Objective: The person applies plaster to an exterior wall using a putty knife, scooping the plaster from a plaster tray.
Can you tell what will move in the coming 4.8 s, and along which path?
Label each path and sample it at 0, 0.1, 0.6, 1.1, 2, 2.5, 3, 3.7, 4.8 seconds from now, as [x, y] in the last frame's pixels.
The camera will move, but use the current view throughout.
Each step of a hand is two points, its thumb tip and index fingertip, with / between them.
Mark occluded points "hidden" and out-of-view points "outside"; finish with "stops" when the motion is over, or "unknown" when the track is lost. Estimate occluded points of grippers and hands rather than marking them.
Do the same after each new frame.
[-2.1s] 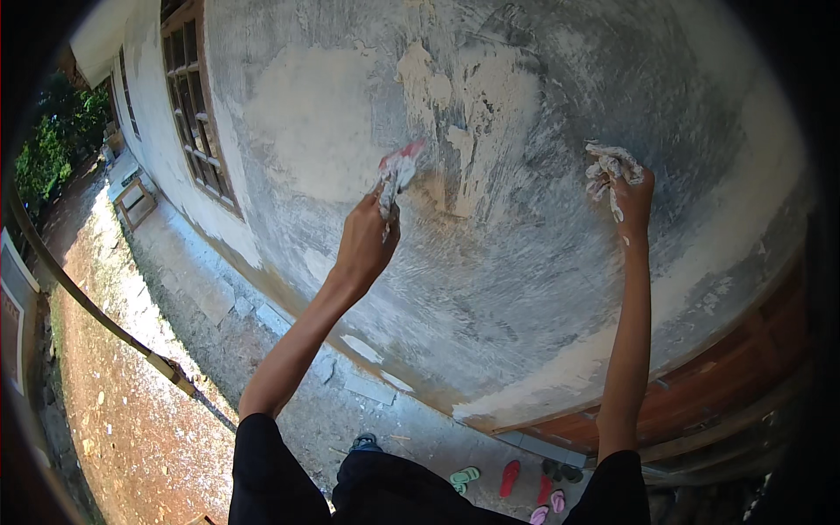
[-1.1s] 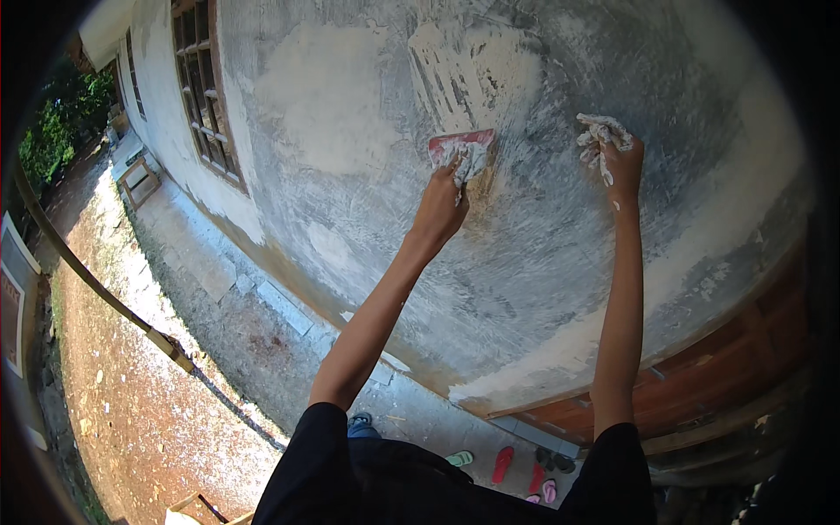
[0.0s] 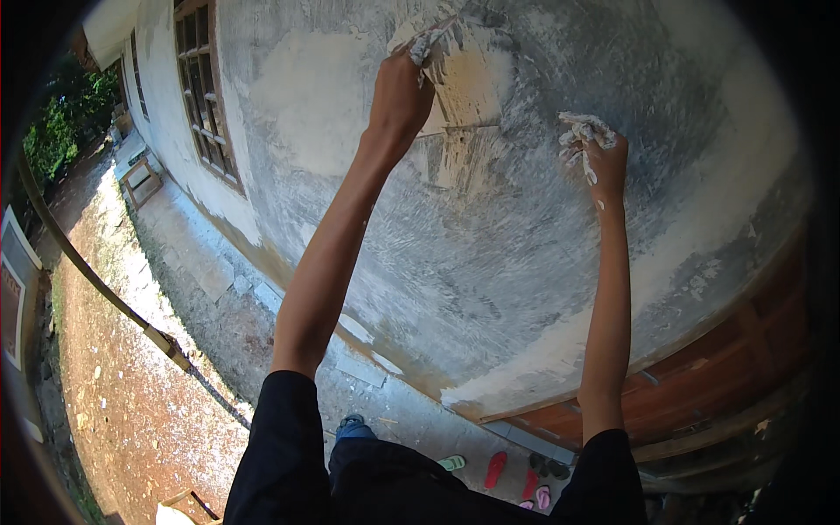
red plastic putty knife: [430, 39] [457, 16] [486, 126] [510, 168] [490, 201] [530, 248] [605, 180] [457, 173] [493, 172]
left hand: [421, 67]/[441, 48] [436, 54]/[442, 47] [494, 171]/[491, 155] [530, 208]/[525, 178] [465, 222]/[476, 209] [489, 246]/[500, 253] [429, 234]/[445, 233] [366, 212]/[382, 214] [370, 233]/[380, 230]
right hand: [579, 127]/[570, 118] [578, 129]/[567, 120] [585, 124]/[575, 116] [612, 143]/[602, 136] [543, 275]/[537, 264] [504, 269]/[522, 264] [580, 197]/[605, 197] [427, 207]/[434, 206] [450, 201]/[460, 200]

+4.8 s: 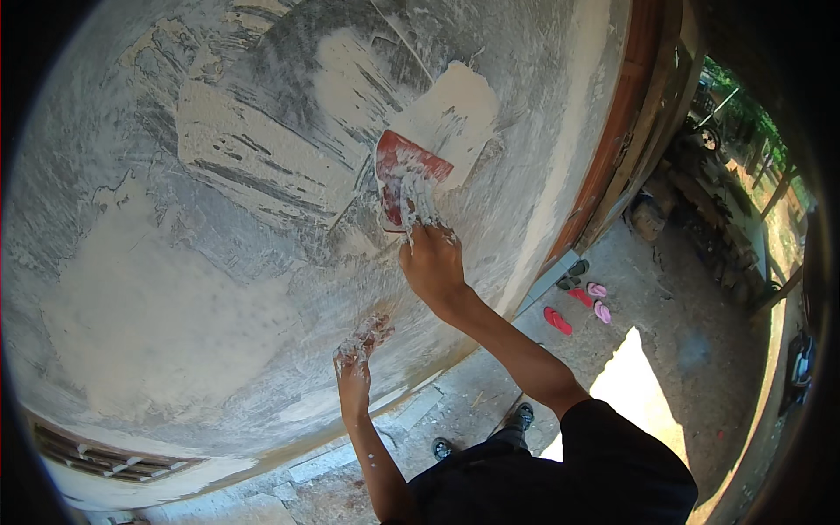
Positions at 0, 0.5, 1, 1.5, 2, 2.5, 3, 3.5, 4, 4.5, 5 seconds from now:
red plastic putty knife: [408, 176] [530, 95] [421, 182] [433, 266] [473, 169] [426, 232] [552, 170] [400, 257] [466, 188] [502, 245] [413, 263]
left hand: [363, 354]/[360, 340] [378, 349]/[384, 334] [367, 359]/[368, 343] [349, 373]/[347, 355] [356, 363]/[359, 338] [364, 353]/[356, 338] [375, 344]/[363, 333] [365, 351]/[354, 343] [367, 359]/[355, 349] [364, 346]/[358, 337] [363, 357]/[352, 348]
right hand: [408, 244]/[415, 232] [539, 134]/[538, 122] [430, 234]/[430, 214] [442, 309]/[446, 301] [451, 217]/[459, 203] [427, 282]/[427, 279] [547, 200]/[547, 195] [399, 302]/[406, 294] [444, 234]/[452, 223] [501, 276]/[502, 274] [410, 303]/[416, 295]

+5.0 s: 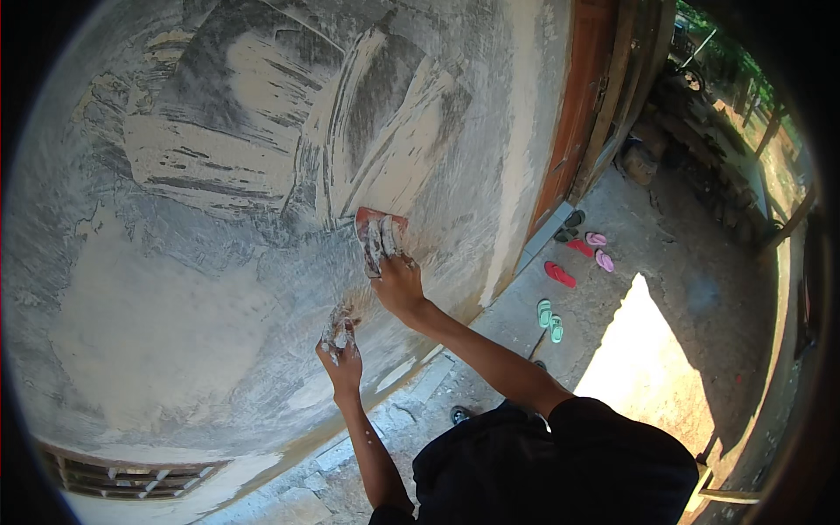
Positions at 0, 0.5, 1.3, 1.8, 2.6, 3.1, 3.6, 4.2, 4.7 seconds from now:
red plastic putty knife: [381, 234] [415, 131] [378, 127] [365, 223] outside [367, 15] outside outside [413, 39]
left hand: [349, 334]/[338, 327] [343, 343]/[336, 337] [350, 346]/[338, 338] [369, 339]/[358, 332] [355, 349]/[350, 338] [363, 336]/[358, 328] [384, 321]/[382, 314] [432, 280]/[427, 272] [449, 278]/[444, 270]
right hand: [384, 273]/[389, 264] [415, 177]/[420, 172] [361, 188]/[368, 176] [380, 269]/[380, 256] outside [371, 79]/[376, 66] outside [447, 6]/[450, 5] [453, 92]/[441, 81]

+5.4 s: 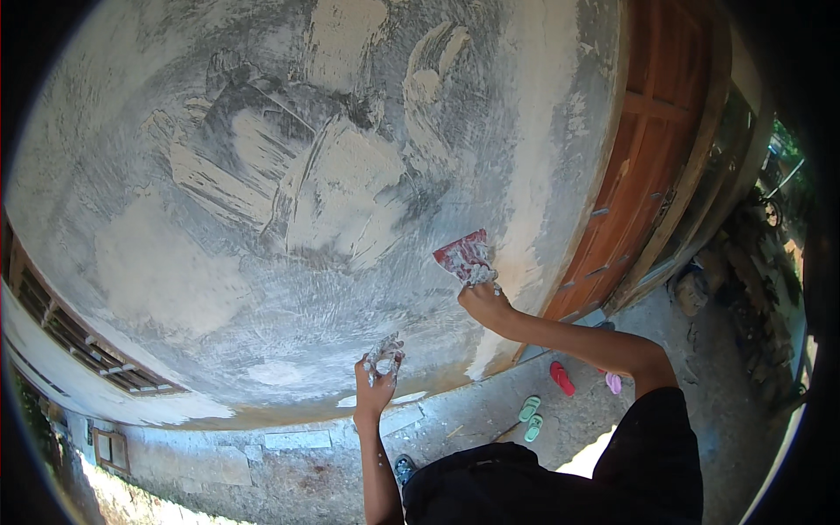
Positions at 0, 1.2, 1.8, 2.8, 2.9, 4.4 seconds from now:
red plastic putty knife: [466, 257] [367, 253] [340, 227] [352, 23] [358, 34] [359, 92]
left hand: [396, 357]/[394, 345] [362, 314]/[354, 292] [351, 281]/[351, 270] [353, 72]/[349, 33] [359, 84]/[355, 43] [353, 156]/[352, 103]
right hand: [479, 302]/[473, 300] [431, 145]/[447, 114] [502, 162]/[497, 137] [528, 119]/[511, 111] [529, 119]/[512, 112] [555, 126]/[534, 126]

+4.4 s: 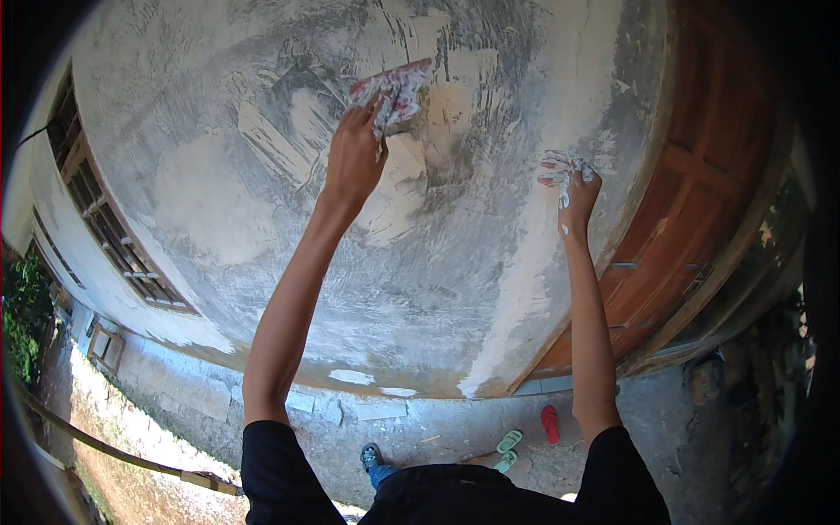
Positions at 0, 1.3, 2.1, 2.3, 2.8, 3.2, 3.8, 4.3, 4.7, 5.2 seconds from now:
red plastic putty knife: [394, 93] [319, 93] [283, 123] [335, 185] [246, 127] [272, 159] [299, 204] [386, 168] [504, 90] [511, 57]
left hand: [379, 144]/[385, 102] [336, 138]/[323, 112] [284, 162]/[278, 133] [334, 225]/[326, 191] [253, 167]/[244, 139] [271, 199]/[266, 172] [287, 237]/[292, 222] [286, 209]/[281, 177] [301, 224]/[301, 204] [304, 244]/[305, 224]
right hand: [572, 156]/[553, 153] [543, 150]/[522, 148] [534, 148]/[514, 147] [530, 145]/[510, 145] [514, 141]/[498, 137] [473, 145]/[463, 142] [312, 241]/[303, 213] [387, 195]/[404, 180] [495, 132]/[502, 112] [491, 85]/[506, 98]

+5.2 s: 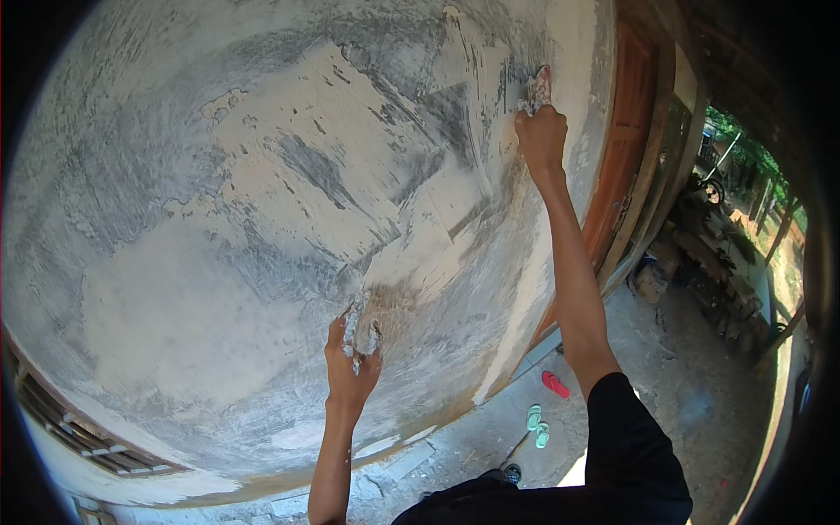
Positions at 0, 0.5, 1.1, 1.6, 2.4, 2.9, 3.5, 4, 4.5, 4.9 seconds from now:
red plastic putty knife: [539, 89] [567, 111] [529, 158] [498, 183] [571, 169] [535, 159] [483, 194] [490, 216] [451, 272] [434, 203]
left hand: [369, 336]/[363, 311] [389, 329]/[384, 307] [405, 337]/[400, 317] [397, 344]/[387, 324] [378, 349]/[366, 336] [380, 359]/[370, 344] [368, 368]/[356, 346] [369, 378]/[354, 351] stops
right hand: [524, 114]/[533, 125] [554, 116]/[564, 123] [507, 188]/[517, 191] [470, 228]/[482, 228] [576, 201]/[573, 199] [531, 184]/[537, 188] [473, 233]/[481, 233] [474, 254]/[480, 255] [448, 290]/[448, 283] [420, 247]/[430, 245]

